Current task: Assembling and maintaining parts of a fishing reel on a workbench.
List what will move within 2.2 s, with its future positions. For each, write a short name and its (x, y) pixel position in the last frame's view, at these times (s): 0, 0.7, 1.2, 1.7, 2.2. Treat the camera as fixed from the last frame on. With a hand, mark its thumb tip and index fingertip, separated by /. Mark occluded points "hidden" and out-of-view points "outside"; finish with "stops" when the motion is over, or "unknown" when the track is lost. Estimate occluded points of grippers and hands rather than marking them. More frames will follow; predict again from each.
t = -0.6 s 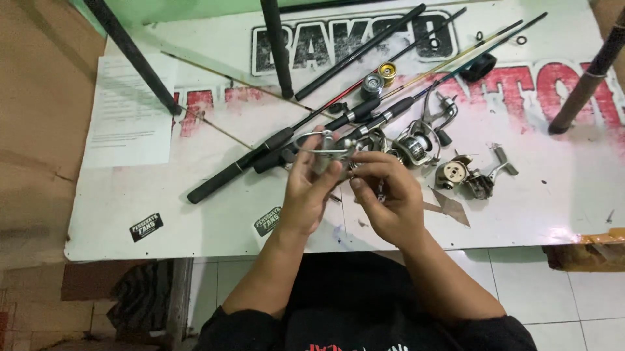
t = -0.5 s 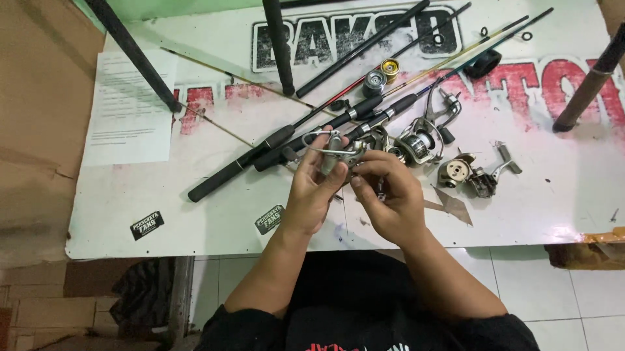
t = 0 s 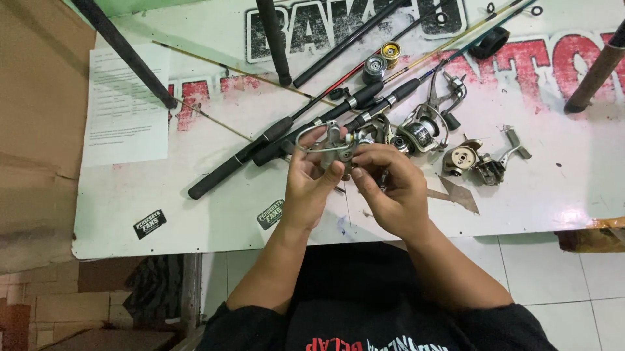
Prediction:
silver reel rotor with wire bail arm: (330, 148) (328, 157) (335, 164) (334, 166) (327, 159)
left hand: (339, 166)/(323, 131) (351, 175)/(341, 153) (360, 182)/(346, 161) (357, 180)/(349, 164) (344, 173)/(339, 159)
right hand: (353, 168)/(355, 163) (363, 162)/(364, 158) (367, 156)/(364, 156) (363, 162)/(359, 160) (359, 163)/(359, 162)

